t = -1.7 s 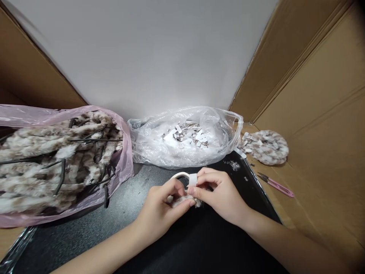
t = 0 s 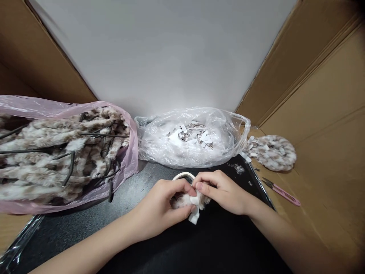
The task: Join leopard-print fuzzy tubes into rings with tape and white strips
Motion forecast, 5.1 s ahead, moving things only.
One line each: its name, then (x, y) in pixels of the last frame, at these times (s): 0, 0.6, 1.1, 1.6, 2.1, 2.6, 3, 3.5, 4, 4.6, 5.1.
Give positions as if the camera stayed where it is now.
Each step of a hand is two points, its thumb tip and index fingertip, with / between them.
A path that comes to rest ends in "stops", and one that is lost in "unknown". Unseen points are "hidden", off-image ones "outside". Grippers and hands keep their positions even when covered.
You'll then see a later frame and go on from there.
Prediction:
leopard-print fuzzy ring: (188, 202) (207, 209) (204, 206) (203, 203) (198, 199) (190, 201) (187, 202) (187, 200) (199, 194) (191, 198) (199, 199)
small white tape strip: (195, 204) (192, 195) (193, 189) (195, 185) (196, 183) (195, 186) (194, 187) (191, 190) (198, 189) (194, 194) (196, 191)
left hand: (194, 205)/(193, 202) (192, 210)/(201, 210) (192, 215)/(206, 213) (193, 209)/(203, 208) (193, 197)/(198, 200) (200, 199)/(191, 196) (199, 191)/(190, 197) (196, 190)/(186, 194) (189, 202)/(192, 205) (191, 200)/(191, 206) (190, 212)/(196, 218)
right hand: (194, 184)/(194, 194) (192, 190)/(197, 217) (186, 202)/(195, 201) (188, 198)/(195, 197) (189, 193)/(194, 193) (188, 193)/(192, 194) (191, 188)/(191, 192) (193, 188)/(193, 191) (195, 183)/(198, 182) (195, 194)/(195, 198) (197, 188)/(199, 190)

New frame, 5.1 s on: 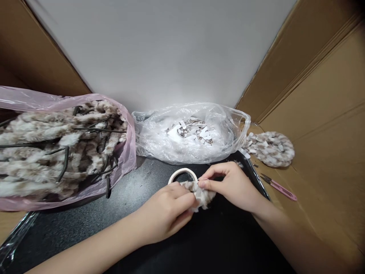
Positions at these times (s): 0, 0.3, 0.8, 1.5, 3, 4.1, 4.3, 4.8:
leopard-print fuzzy ring: (198, 195) (187, 195) (191, 194) (181, 208) (204, 235) (238, 186) (239, 173) (238, 164)
pink thread snips: (279, 187) (279, 187) (279, 187) (279, 187) (279, 187) (278, 173) (266, 174) (252, 176)
left hand: (190, 208)/(195, 214) (191, 195)/(189, 201) (193, 190)/(188, 205) (194, 190)/(185, 208) (198, 195)/(191, 218) (231, 191)/(238, 183) (235, 178)/(242, 170) (242, 175)/(246, 169)
right hand: (197, 184)/(199, 186) (198, 194)/(200, 198) (196, 194)/(197, 203) (195, 209)/(193, 204) (197, 198)/(199, 197) (282, 177)/(277, 183) (273, 172)/(260, 182) (254, 176)/(249, 186)

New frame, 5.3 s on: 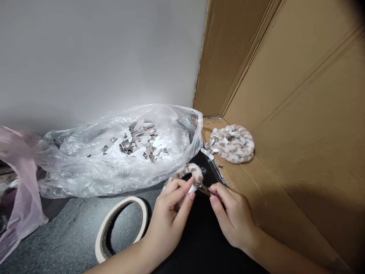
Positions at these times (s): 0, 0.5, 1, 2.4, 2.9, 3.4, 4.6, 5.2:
leopard-print fuzzy ring: (186, 177) (185, 185) (185, 185) (186, 187) (185, 186) (185, 183) (194, 217) hidden
pink thread snips: (210, 192) (206, 197) (205, 195) (205, 194) (204, 193) (210, 192) hidden (248, 195)
left hand: (193, 194)/(200, 176) (198, 195)/(206, 193) (201, 195)/(206, 199) (201, 194)/(205, 196) (201, 194)/(202, 202) (198, 191)/(200, 190) (182, 220)/(187, 222) unknown
right hand: (211, 196)/(209, 200) (207, 200)/(210, 207) (203, 197)/(209, 211) (203, 195)/(212, 211) (203, 194)/(213, 209) (207, 191)/(217, 209) (229, 214)/(218, 187) unknown

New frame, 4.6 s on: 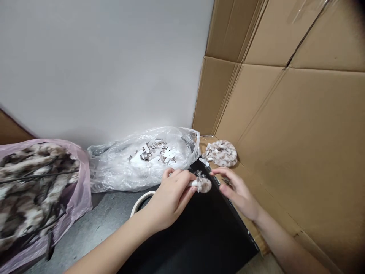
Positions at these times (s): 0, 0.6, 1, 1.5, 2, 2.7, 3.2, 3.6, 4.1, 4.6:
leopard-print fuzzy ring: (199, 184) (150, 179) (154, 181) (153, 183) (156, 182) stops
left hand: (193, 185)/(195, 188) (142, 178)/(146, 187) (151, 183)/(146, 192) (147, 178)/(144, 186) (145, 176)/(142, 184) (142, 178)/(143, 185) (143, 176)/(143, 184) (145, 175)/(144, 183) stops
right hand: (218, 184)/(212, 174) (156, 176)/(162, 185) (151, 174)/(165, 182) (152, 179)/(169, 184) (150, 183)/(146, 184) (149, 183)/(154, 183) stops

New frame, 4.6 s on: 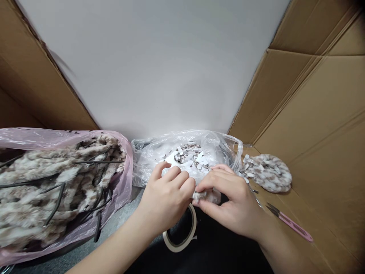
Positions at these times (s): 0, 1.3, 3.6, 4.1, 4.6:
leopard-print fuzzy ring: (202, 196) (182, 185) hidden (308, 182) (308, 182)
left hand: (190, 186)/(185, 193) (179, 167)/(173, 181) (83, 168)/(82, 157) (91, 153)/(87, 146) outside
right hand: (196, 197)/(200, 198) (191, 189)/(193, 184) unknown

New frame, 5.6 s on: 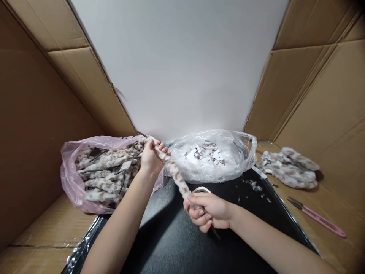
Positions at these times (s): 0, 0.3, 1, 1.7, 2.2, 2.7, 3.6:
leopard-print fuzzy tube: (173, 170) (173, 169) (166, 168) (161, 164) (162, 164) (161, 164) (163, 162)
left hand: (155, 138)/(158, 144) (146, 138)/(147, 142) (120, 134)/(120, 145) (112, 136)/(102, 147) (109, 137)/(101, 148) (105, 138)/(96, 149) (96, 142)/(90, 149)
right hand: (185, 198)/(188, 208) (193, 192)/(199, 201) (199, 192)/(206, 199) (203, 185)/(209, 191) (204, 183)/(212, 189) (205, 182)/(212, 188) (221, 174)/(236, 183)

